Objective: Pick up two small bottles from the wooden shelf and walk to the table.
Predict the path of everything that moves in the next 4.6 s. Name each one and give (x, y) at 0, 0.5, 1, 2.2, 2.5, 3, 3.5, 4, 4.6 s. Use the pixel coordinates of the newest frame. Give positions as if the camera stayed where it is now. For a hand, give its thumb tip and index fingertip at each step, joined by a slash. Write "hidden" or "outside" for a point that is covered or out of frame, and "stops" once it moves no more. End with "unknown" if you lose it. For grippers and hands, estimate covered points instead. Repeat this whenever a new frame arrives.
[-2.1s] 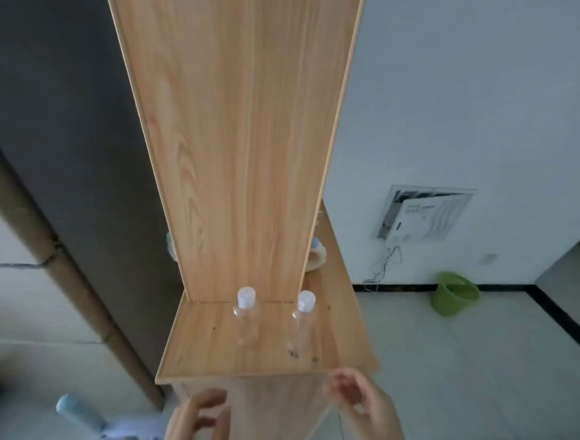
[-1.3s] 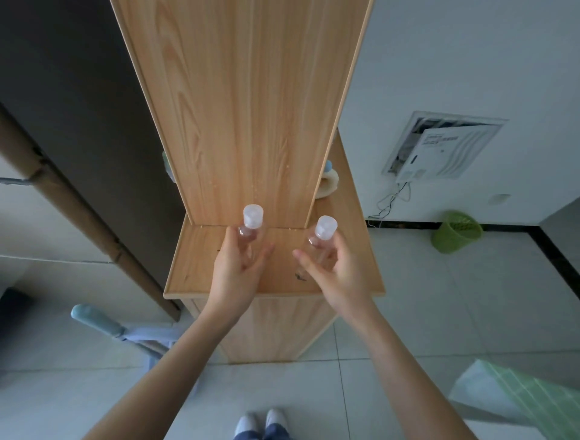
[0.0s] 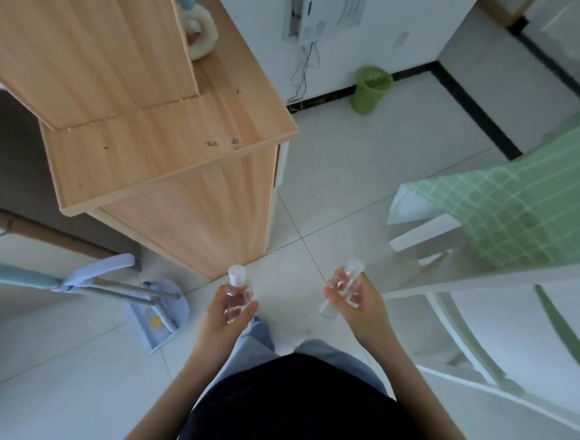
small clear plastic bottle: (238, 303) (325, 344) outside outside outside outside outside outside outside
small clear plastic bottle: (340, 293) (414, 388) outside outside outside outside outside outside outside
small white bottle cap: (237, 275) (336, 322) outside outside outside outside outside outside outside
small white bottle cap: (354, 269) (444, 375) outside outside outside outside outside outside outside
left hand: (253, 306)/(249, 296) (366, 367)/(364, 354) outside outside outside outside outside outside outside
right hand: (322, 290)/(334, 280) (440, 404)/(455, 397) outside outside outside outside outside outside outside

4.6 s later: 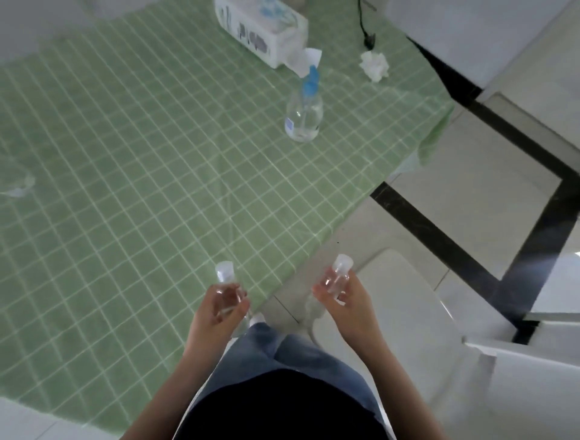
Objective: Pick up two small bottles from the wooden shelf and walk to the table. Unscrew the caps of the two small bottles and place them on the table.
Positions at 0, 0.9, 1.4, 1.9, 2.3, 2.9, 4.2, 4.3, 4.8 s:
small clear plastic bottle: (229, 300) (238, 207) (259, 182) (238, 172) stops
small clear plastic bottle: (328, 290) (303, 140) (331, 122) (294, 127) (296, 143) (328, 172) (332, 187) stops
small white bottle cap: (226, 271) (225, 182) (249, 161) (231, 154) stops
small white bottle cap: (343, 264) (299, 139) (310, 129) (276, 117) (279, 117) (307, 149) (308, 158) (310, 160) (303, 159)
left hand: (246, 301)/(241, 289) (252, 210)/(245, 199) (270, 178)/(251, 168) (248, 168)/(234, 159) (264, 181)/(230, 179) (312, 170)/(304, 168) (323, 188)/(301, 187) (322, 188)/(300, 187) (318, 191)/(297, 188)
right hand: (312, 286)/(320, 279) (287, 166)/(288, 161) (308, 157)/(303, 149) (274, 147)/(267, 137) (277, 149)/(265, 135) (310, 176)/(291, 168) (301, 159)/(299, 160) (308, 162)/(300, 163) (298, 164)/(294, 164)

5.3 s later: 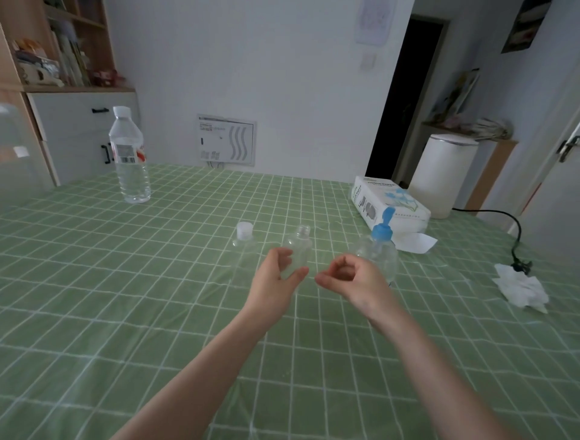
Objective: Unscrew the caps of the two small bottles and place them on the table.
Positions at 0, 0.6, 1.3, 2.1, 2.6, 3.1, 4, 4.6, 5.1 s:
small clear plastic bottle: (243, 258) (243, 258) (243, 258) (268, 292) (264, 325) (273, 334) (266, 336) (238, 307) (221, 300)
small white bottle cap: (245, 230) (245, 230) (245, 230) (287, 265) (292, 295) (298, 304) (296, 307) (305, 293) (270, 297)
small white bottle cap: (328, 276) (308, 279) (303, 279) stops
left hand: (306, 266)/(293, 249) (299, 255)/(284, 239) (252, 277)/(231, 270) (289, 299)/(271, 274) (289, 353)/(283, 320) (290, 361)/(282, 320) (284, 363)/(276, 317) (257, 318)/(253, 295) (242, 304)/(239, 285)
right hand: (312, 278)/(326, 274) (300, 279)/(306, 270) (296, 286)/(305, 277) (273, 264)/(277, 261) (276, 302)/(272, 297) (280, 309)/(292, 313) (284, 316)/(282, 311) (290, 299)/(300, 289) (264, 293)/(264, 288)

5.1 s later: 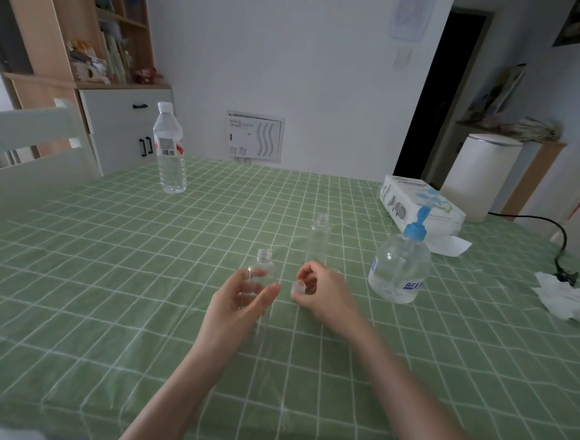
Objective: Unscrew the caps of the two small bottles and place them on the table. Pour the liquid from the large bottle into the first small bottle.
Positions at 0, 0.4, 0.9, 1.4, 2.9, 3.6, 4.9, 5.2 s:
small clear plastic bottle: (258, 286) (286, 267) (394, 254) (404, 250) (400, 252) (400, 252) (402, 249) (405, 247)
left hand: (278, 291)/(274, 274) (303, 278)/(298, 257) (407, 253)/(395, 255) (423, 240)/(410, 242) (416, 235)/(417, 246) (417, 233)/(416, 246) (417, 233)/(418, 246) (420, 230)/(419, 242)
right hand: (293, 284)/(294, 280) (315, 277)/(319, 264) (436, 259)/(427, 256) (418, 189)/(409, 195) (388, 209)/(389, 227) (388, 217)/(387, 220) (390, 212)/(388, 216) (390, 210)/(387, 215)

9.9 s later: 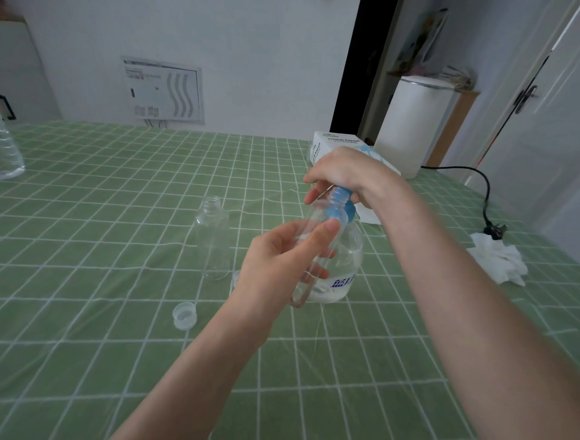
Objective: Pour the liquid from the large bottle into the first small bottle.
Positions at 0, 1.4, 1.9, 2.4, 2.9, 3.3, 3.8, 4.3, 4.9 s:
right hand: (304, 180)/(306, 184) (309, 170)/(309, 176) (307, 187)/(307, 191) (309, 178)/(307, 185) (308, 189)/(303, 198) (308, 181)/(307, 187) (305, 191)/(305, 195) (310, 181)/(313, 185) (311, 178)/(311, 182)

